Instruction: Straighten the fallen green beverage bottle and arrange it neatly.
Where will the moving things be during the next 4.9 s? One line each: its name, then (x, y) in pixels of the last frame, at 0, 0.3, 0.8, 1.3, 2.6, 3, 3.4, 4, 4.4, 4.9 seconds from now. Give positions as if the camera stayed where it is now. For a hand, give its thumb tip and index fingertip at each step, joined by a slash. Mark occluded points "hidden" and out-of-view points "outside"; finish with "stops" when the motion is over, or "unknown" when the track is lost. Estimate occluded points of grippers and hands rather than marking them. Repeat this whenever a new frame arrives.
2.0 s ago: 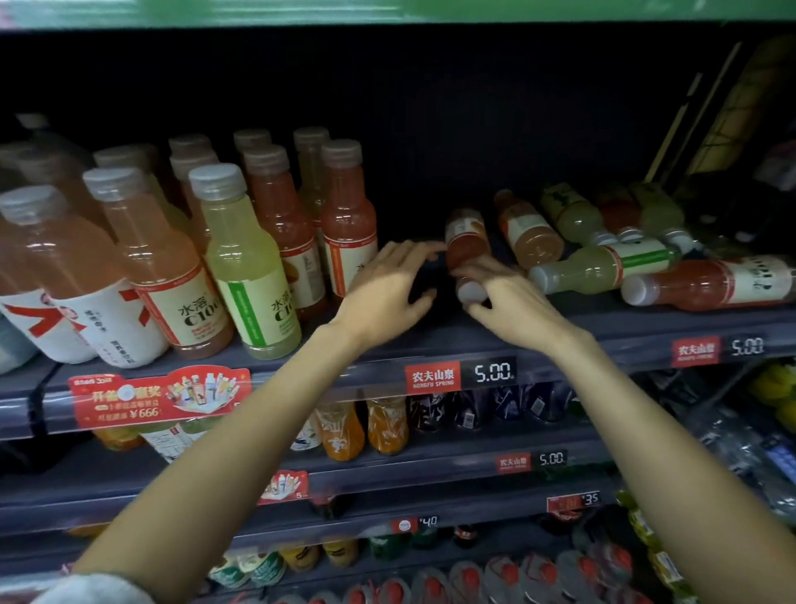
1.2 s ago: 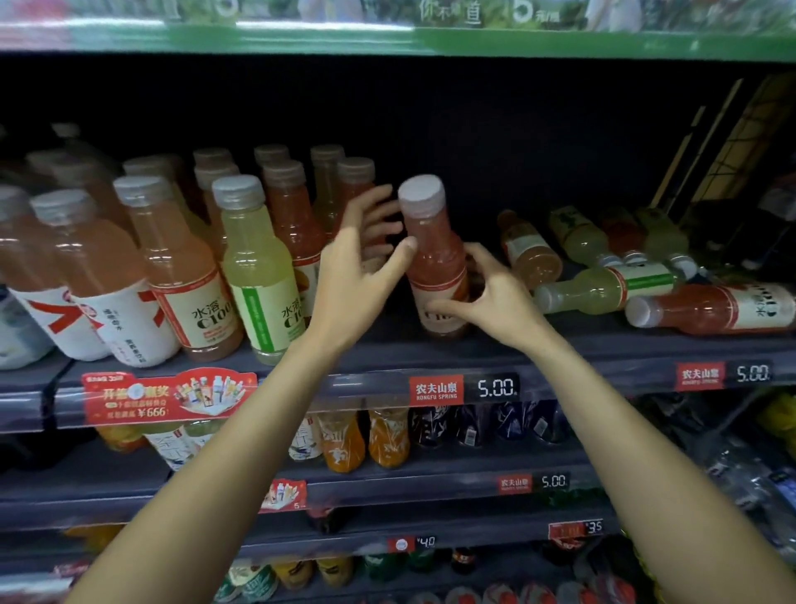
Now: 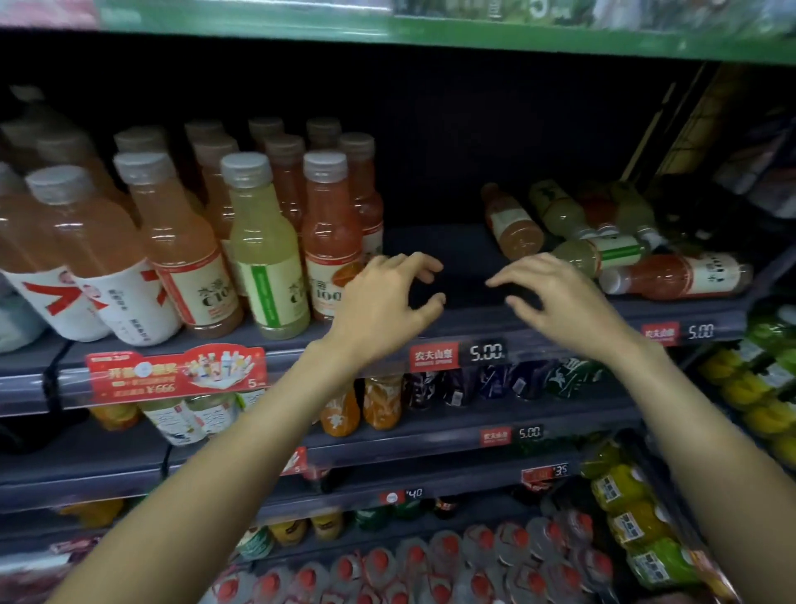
green juice bottle: (599, 255) (581, 262) (573, 241) (471, 220) (395, 158) stops
orange juice bottle: (511, 224) (511, 224) (511, 224) (511, 224) (514, 219) (502, 264) (488, 239) (415, 227) (413, 221) (416, 220)
red juice bottle: (678, 276) (678, 276) (678, 276) (678, 276) (678, 276) (678, 276) (678, 276) (678, 276) (678, 276) (645, 254)
left hand: (446, 288)/(440, 261) (543, 281)/(522, 238) (564, 243)/(544, 217) (457, 248)/(450, 196) (486, 255)/(476, 239) (525, 242)/(485, 232) (500, 252)/(463, 218) (416, 262)/(398, 211) (434, 261)/(414, 230) (606, 271)/(595, 229)
right hand: (513, 297)/(495, 277) (581, 290)/(581, 229) (555, 274)/(559, 220) (448, 245)/(457, 207) (504, 257)/(499, 233) (535, 247)/(533, 236) (506, 259)/(509, 215) (433, 264)/(445, 212) (446, 270)/(445, 221) (662, 281)/(654, 230)

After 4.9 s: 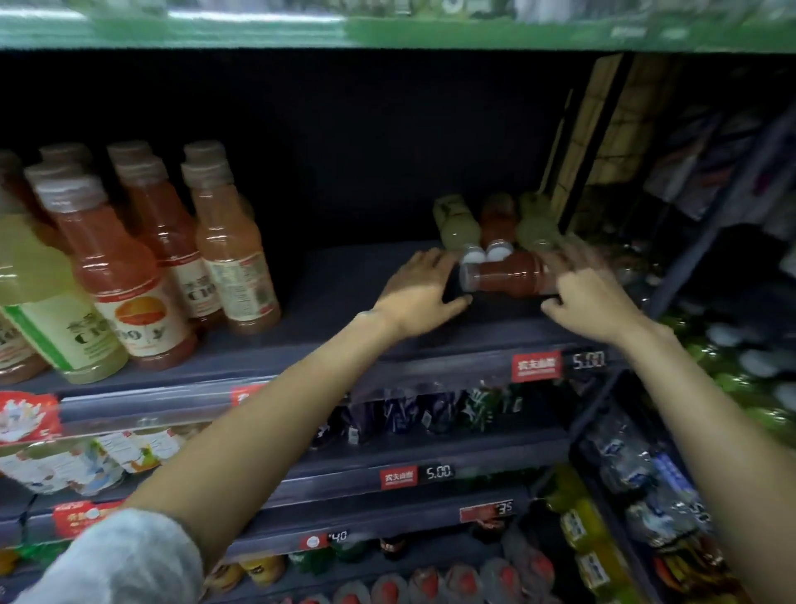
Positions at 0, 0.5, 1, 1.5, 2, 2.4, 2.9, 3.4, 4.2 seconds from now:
red juice bottle: (522, 274) (494, 296) (375, 257) (318, 244) (278, 222) stops
green juice bottle: (458, 227) (458, 227) (458, 227) (458, 227) (458, 227) (458, 227) (456, 229) (438, 283) (374, 251)
left hand: (471, 295)/(465, 248) (448, 317)/(453, 273) (351, 259)/(316, 197) (255, 291)/(196, 230) (252, 296)/(205, 233) (253, 292)/(206, 233) (377, 307)/(372, 281) (403, 308)/(434, 254) (395, 271)/(355, 242)
right hand: (548, 303)/(538, 247) (502, 324)/(492, 260) (373, 299)/(393, 236) (309, 272)/(345, 219) (291, 266)/(304, 208) (335, 283)/(325, 250) (451, 269)/(458, 251) (447, 326)/(467, 312) (385, 274)/(406, 223)

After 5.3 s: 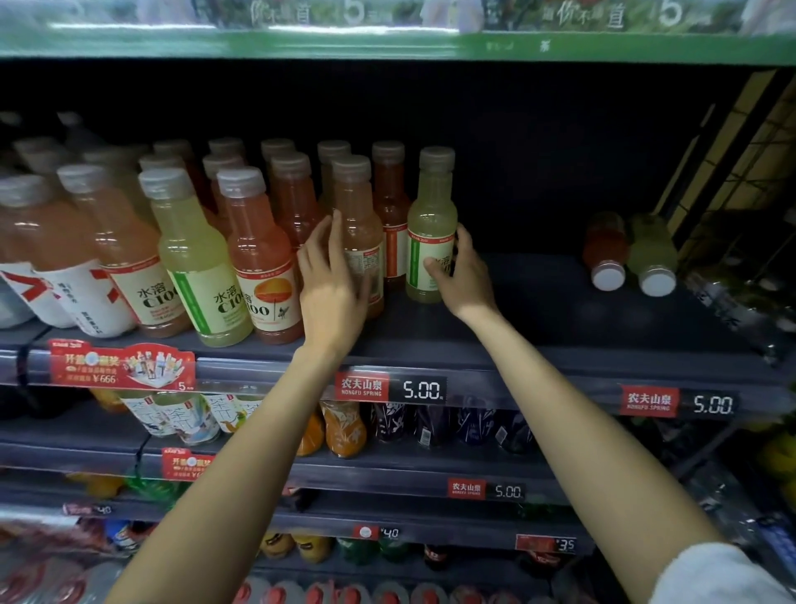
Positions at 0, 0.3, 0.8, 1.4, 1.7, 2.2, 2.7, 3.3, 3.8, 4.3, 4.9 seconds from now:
green juice bottle: (432, 227) (440, 212) stops
red juice bottle: (606, 250) (606, 250) (609, 246) (611, 320) (630, 296) (494, 262) (434, 245) (409, 235) stops
green juice bottle: (653, 253) (653, 253) (653, 253) (653, 253) (653, 253) (653, 253) (653, 253) (653, 253) (638, 244) (627, 284) (515, 263)
left hand: (365, 272)/(333, 220) (428, 289)/(399, 255) (521, 351)/(496, 331) (568, 342)/(621, 287) (609, 336)/(613, 256) (513, 274)/(491, 232) (376, 250)/(325, 205) (430, 268)/(419, 229) (532, 318)/(526, 289) (585, 323)/(595, 241) (505, 292)/(489, 249)
right hand: (425, 260)/(453, 222) (485, 281)/(494, 245) (589, 286)/(593, 269) (627, 367)/(640, 362) (659, 321)/(717, 261) (480, 308)/(512, 257) (418, 286)/(455, 257) (469, 286)/(471, 254) (605, 279)/(614, 260) (666, 295)/(671, 274) (494, 311)/(544, 258)

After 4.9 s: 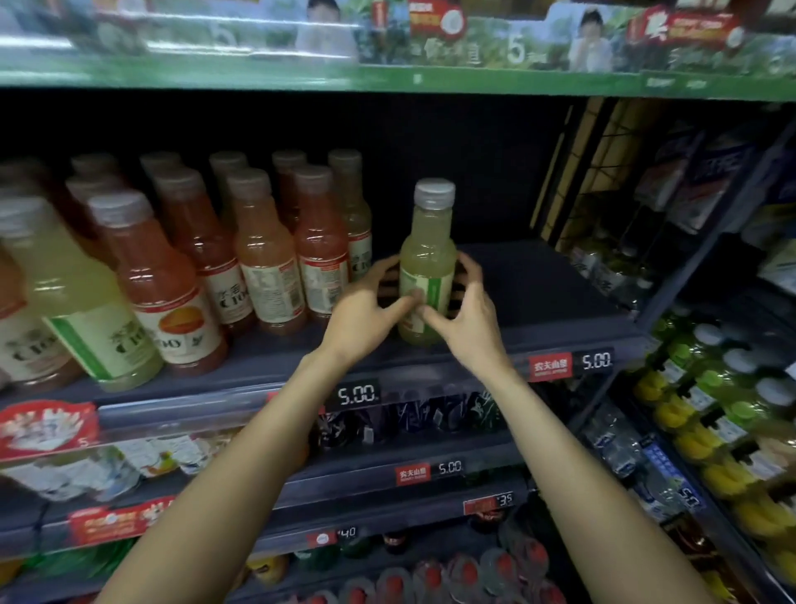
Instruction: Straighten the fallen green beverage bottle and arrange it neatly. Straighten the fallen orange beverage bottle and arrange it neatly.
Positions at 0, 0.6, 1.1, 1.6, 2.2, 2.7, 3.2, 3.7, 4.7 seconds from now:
red juice bottle: (162, 286) (162, 286) (166, 275) (196, 282) (442, 268) (513, 229) stops
red juice bottle: (289, 199) (289, 199) (289, 199) (289, 199) (289, 199) (289, 199) (289, 199) (289, 199) (294, 226)
red juice bottle: (322, 247) (322, 247) (323, 245) (357, 269) (508, 263) (566, 238) (563, 232) stops
green juice bottle: (427, 263) (403, 234) stops
red juice bottle: (206, 255) (206, 255) (206, 255) (206, 255) (206, 255) (206, 255) (206, 255) (202, 237) (194, 284)
left hand: (421, 291)/(402, 251) (283, 278)/(232, 219) (186, 299)/(143, 257) (221, 295)/(140, 246) (465, 285)/(427, 224) (530, 236)/(501, 195) (486, 259)/(489, 228) (241, 266)/(168, 218) (222, 302)/(133, 221)
right hand: (413, 309)/(451, 255) (390, 259)/(441, 220) (287, 273)/(337, 212) (328, 304)/(372, 245) (481, 289)/(532, 237) (553, 260)/(608, 216) (537, 271)/(546, 249) (280, 277)/(299, 222) (279, 218)/(271, 195)

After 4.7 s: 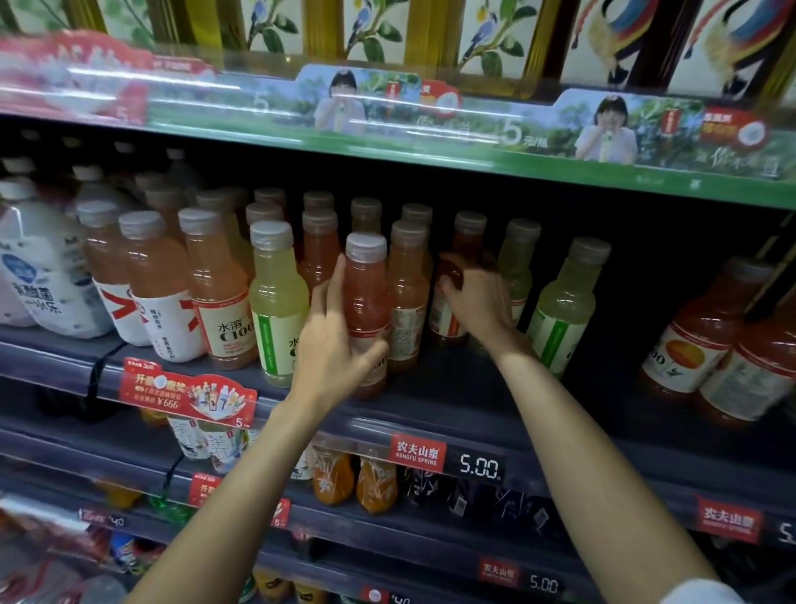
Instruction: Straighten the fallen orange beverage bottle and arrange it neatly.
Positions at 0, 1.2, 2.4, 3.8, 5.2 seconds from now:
red juice bottle: (458, 280) (641, 369) outside hidden outside
red juice bottle: (366, 314) (580, 359) (762, 358) hidden outside
red juice bottle: (320, 255) (320, 255) (320, 255) (320, 255) (735, 389)
left hand: (382, 335)/(340, 253) (597, 391)/(554, 301) (790, 362)/(682, 307) (303, 311)/(251, 259) (717, 436)/(699, 342)
right hand: (446, 270)/(443, 247) (597, 398)/(671, 350) (780, 377)/outside (334, 301)/(341, 256) (704, 395)/(775, 364)

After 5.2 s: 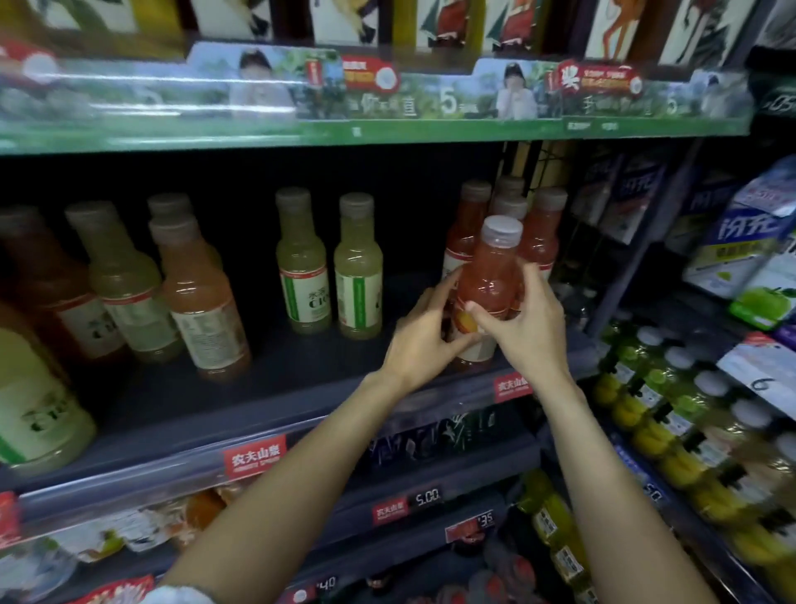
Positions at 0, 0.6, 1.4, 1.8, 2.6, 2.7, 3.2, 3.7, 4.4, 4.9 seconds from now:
green juice bottle: (187, 243) (187, 243) (187, 243) (187, 243) (187, 243) (187, 243) (191, 285) (187, 295) (378, 290) (386, 275)
orange juice bottle: (200, 299) (200, 299) (200, 299) (200, 299) (251, 285) (253, 285) (238, 258) stops
red juice bottle: (509, 212) (504, 259) (489, 266) stops
red juice bottle: (488, 290) (549, 275) (539, 283) stops
green juice bottle: (128, 286) (128, 286) (128, 286) (128, 286) (117, 263) (122, 263) (122, 265) (132, 274) (306, 300) (327, 285)
left hand: (486, 330)/(458, 262) (523, 289)/(476, 232) (359, 296)/(361, 277) (155, 311)/(95, 281) (214, 281)/(156, 272) (228, 282)/(158, 261) (219, 303)/(155, 277) (136, 270)/(85, 250) (322, 263)/(298, 250) (348, 264)/(285, 237)
right hand: (469, 302)/(504, 262) (537, 280)/(575, 237) (453, 290)/(460, 269) (347, 294)/(383, 245) (244, 312)/(275, 253) (246, 308)/(275, 251) (224, 306)/(233, 262) (172, 322)/(209, 268) (362, 313)/(399, 258) (339, 305)/(415, 244)

